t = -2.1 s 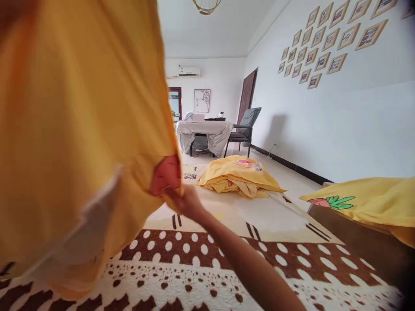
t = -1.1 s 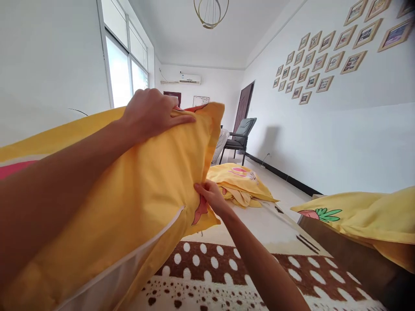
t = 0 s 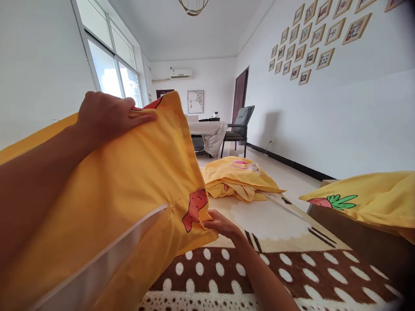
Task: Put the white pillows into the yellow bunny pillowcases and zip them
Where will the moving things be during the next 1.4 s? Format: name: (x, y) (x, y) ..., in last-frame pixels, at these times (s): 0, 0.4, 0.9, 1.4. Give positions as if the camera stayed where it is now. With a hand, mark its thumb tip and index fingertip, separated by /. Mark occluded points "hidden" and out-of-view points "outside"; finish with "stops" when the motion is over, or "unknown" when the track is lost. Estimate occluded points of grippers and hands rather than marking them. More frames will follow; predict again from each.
yellow bunny pillowcase: (117, 194) (126, 196) (126, 202) (129, 206)
white pillow: (94, 272) (109, 267) (116, 264) (113, 245)
left hand: (149, 115)/(121, 118) (165, 117)/(141, 121) (167, 119)/(139, 124) (158, 119)/(130, 119)
right hand: (201, 226)/(199, 226) (207, 227)/(202, 223) (199, 224)/(194, 211) (205, 225)/(198, 211)

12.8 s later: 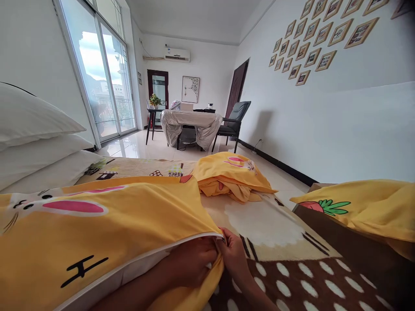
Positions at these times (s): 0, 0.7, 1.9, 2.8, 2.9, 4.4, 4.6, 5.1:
left hand: (208, 268)/(213, 267) (208, 263)/(218, 254) unknown
right hand: (213, 233)/(208, 231) (215, 234)/(213, 229) (211, 234)/(209, 229) (211, 235)/(206, 230) (210, 235)/(205, 232) (208, 245)/(203, 238) (213, 242)/(207, 238) (216, 246)/(212, 242)

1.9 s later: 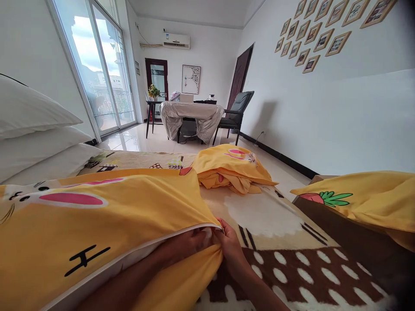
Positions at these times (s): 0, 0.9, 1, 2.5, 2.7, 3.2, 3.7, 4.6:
right hand: (210, 225)/(208, 220) (209, 226)/(205, 221) (209, 227)/(204, 223) (207, 236)/(202, 229) (211, 233)/(206, 230) (215, 237)/(211, 233) (220, 223)/(219, 218) (214, 230)/(216, 234)

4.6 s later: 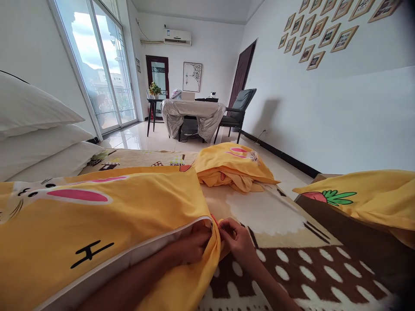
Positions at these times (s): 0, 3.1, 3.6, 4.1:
yellow bunny pillowcase: (109, 220) hidden (169, 93) (127, 109)

